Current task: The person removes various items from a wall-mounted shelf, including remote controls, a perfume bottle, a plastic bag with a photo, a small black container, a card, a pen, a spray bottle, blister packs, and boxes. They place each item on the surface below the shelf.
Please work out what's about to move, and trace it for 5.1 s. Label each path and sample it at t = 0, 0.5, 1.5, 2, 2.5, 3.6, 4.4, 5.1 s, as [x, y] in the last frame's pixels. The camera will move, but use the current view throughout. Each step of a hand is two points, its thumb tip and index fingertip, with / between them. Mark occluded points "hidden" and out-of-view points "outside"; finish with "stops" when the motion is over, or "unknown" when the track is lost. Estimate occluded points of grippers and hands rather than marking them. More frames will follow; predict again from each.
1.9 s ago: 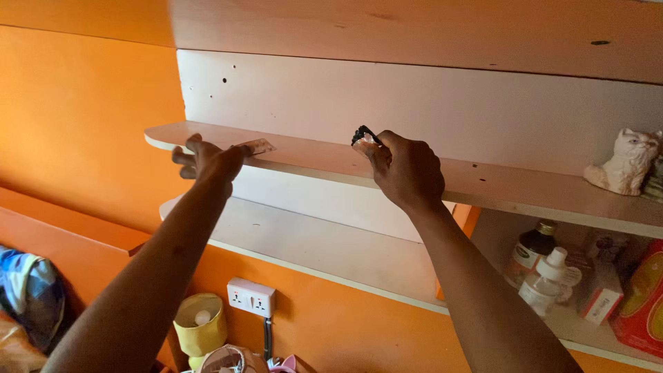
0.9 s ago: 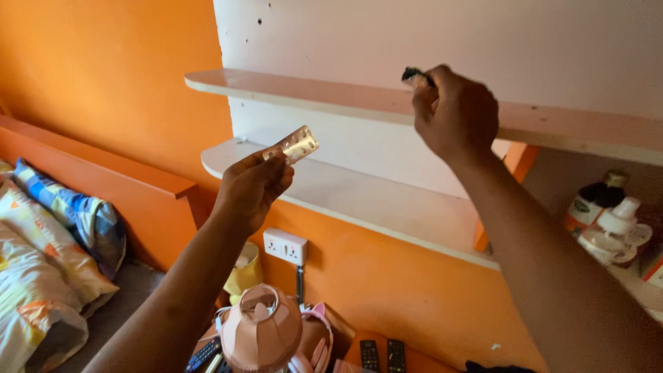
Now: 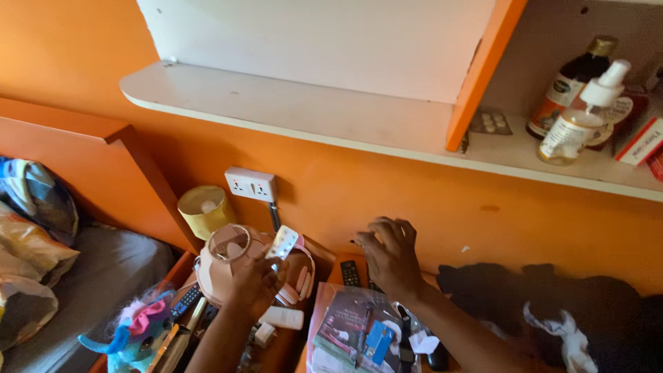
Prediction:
silver blister pack with blue print: [282, 245] [337, 306] hidden hidden [366, 326] hidden hidden hidden
small black and orange packet bundle: [357, 242] [387, 309] [376, 325] [374, 332] [383, 329] hidden hidden hidden
left hand: [267, 255]/[272, 243] [325, 311]/[327, 305] [337, 329]/[337, 324] [358, 331]/[355, 325] [380, 336]/[370, 325] [463, 220]/[463, 221] [469, 196]/[468, 205] [424, 180]/[432, 182]
right hand: [365, 245]/[358, 236] [388, 309]/[390, 301] [383, 330]/[385, 329] [380, 337]/[382, 334] [387, 330]/[386, 330] [473, 242]/[455, 238] [572, 187]/[583, 187] [529, 170]/[613, 159]

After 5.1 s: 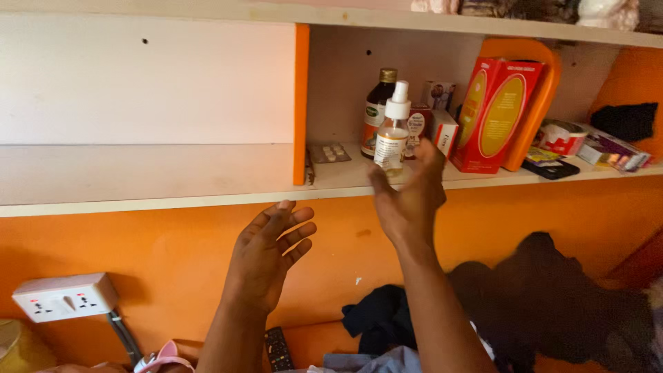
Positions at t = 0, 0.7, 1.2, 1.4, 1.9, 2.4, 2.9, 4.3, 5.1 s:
clear spray bottle with white cap: [393, 133] [392, 129] [374, 165] [369, 166] [338, 194] [310, 221] [299, 239] [307, 315] [305, 333]
left hand: [283, 206]/[294, 207] [290, 208]/[306, 207] [312, 210]/[334, 216] [308, 208]/[332, 213] [307, 205]/[336, 208] [313, 242]/[311, 201] [302, 258]/[303, 220] [310, 315]/[306, 310] [290, 345]/[280, 360]
right hand: [373, 171]/[423, 144] [363, 175]/[388, 151] [397, 183]/[363, 177] [388, 188]/[363, 179] [354, 226]/[344, 213] [320, 260]/[334, 212] [317, 266]/[328, 226] [305, 326]/[307, 287] [299, 340]/[309, 324]

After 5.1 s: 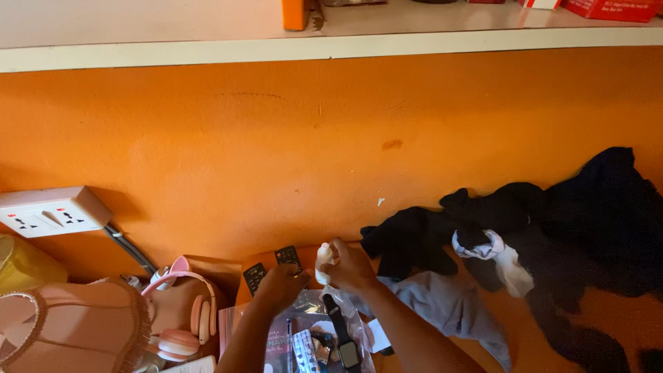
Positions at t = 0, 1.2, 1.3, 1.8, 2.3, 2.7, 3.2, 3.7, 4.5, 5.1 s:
clear spray bottle with white cap: [325, 263] [323, 294] stops
red and silver blister pack: outside outside outside outside outside outside outside [352, 1] [382, 14] [477, 17]
left hand: [309, 272]/[298, 287] [311, 219]/[305, 215] [306, 202]/[303, 200] [313, 130]/[324, 133] outside outside [271, 47]/outside [272, 105]/[266, 6] [272, 86]/outside [330, 61]/[329, 52]
right hand: [319, 268]/[330, 251] [307, 277]/[324, 228] [301, 262]/[321, 213] [314, 200]/[332, 151] [500, 44]/[497, 30] [469, 15]/outside [357, 10]/outside [379, 14]/outside [376, 47]/[397, 27] [530, 24]/[535, 5]

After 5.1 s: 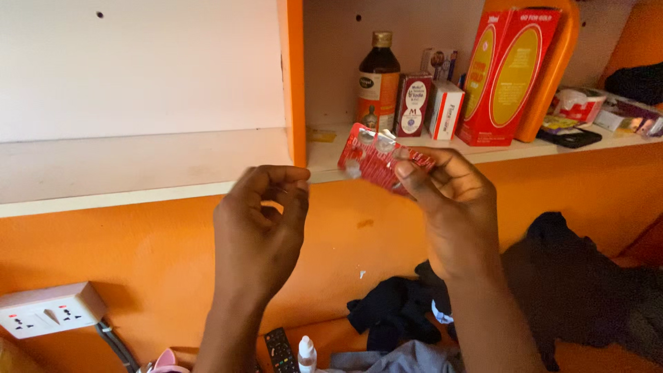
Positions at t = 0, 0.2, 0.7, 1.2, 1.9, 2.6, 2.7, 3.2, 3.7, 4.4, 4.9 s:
red and silver blister pack: [381, 161] [373, 197] [349, 256] [349, 263] [346, 272] [363, 314] [365, 319] [385, 361] outside outside outside
left hand: [304, 188]/[303, 180] [333, 218]/[333, 215] [320, 269]/[323, 266] [319, 269]/[322, 269] [318, 276]/[321, 276] [336, 319]/[336, 320] [332, 326]/[329, 333] [332, 362]/[328, 353] [339, 355]/[335, 344] [322, 356]/[330, 348] [310, 349]/[312, 349]
right hand: [404, 168]/[405, 158] [403, 196]/[394, 188] [373, 243]/[360, 237] [369, 254]/[359, 246] [369, 266]/[362, 255] [376, 315]/[368, 304] [378, 321]/[372, 311] [395, 359]/[391, 347] outside outside outside

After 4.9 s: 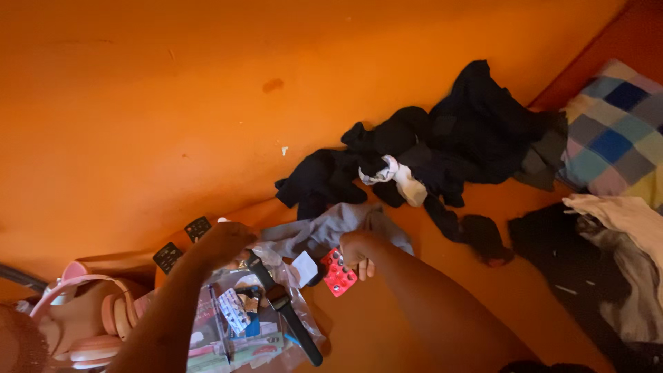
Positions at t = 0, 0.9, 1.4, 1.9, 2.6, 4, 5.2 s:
red and silver blister pack: [338, 271] [338, 286] stops
yellow SIM card holder: outside outside outside outside hidden outside [212, 49]
left hand: [250, 243]/[253, 242] [241, 68]/[251, 51] outside outside outside outside [183, 54]/[208, 52]
right hand: [353, 269]/[352, 265] [283, 111]/[298, 86] outside outside outside outside [290, 18]/outside

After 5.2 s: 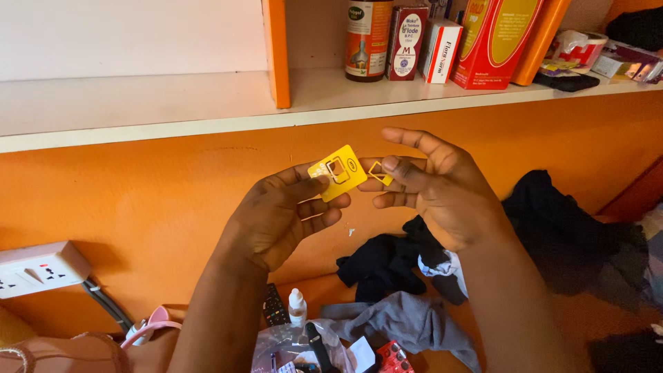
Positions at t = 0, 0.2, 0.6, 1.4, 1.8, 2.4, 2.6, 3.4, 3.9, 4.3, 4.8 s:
yellow SIM card holder: [338, 173] [335, 175] [333, 183] [341, 204] [342, 212] [326, 246] [314, 277] [302, 337] [297, 343] [296, 340] [298, 347]
small yellow SIM adapter frame: [380, 173] [380, 183] [373, 188] hidden hidden hidden hidden hidden hidden hidden hidden
left hand: [321, 176]/[332, 171] [317, 178]/[329, 173] [317, 188]/[327, 181] [329, 211]/[336, 199] [330, 214]/[337, 205] [322, 245]/[327, 240] [314, 274]/[317, 273] [297, 332]/[294, 343] [288, 331]/[289, 348] [282, 339]/[282, 344] [281, 317]/[288, 323]
right hand: [390, 163]/[385, 136] [390, 165]/[385, 140] [380, 180]/[379, 152] [358, 188]/[364, 157] [351, 199]/[358, 166] [327, 242]/[329, 220] [319, 274]/[325, 266] [301, 332]/[306, 328] [300, 343]/[306, 337] [303, 331]/[304, 332] [298, 319]/[296, 325]

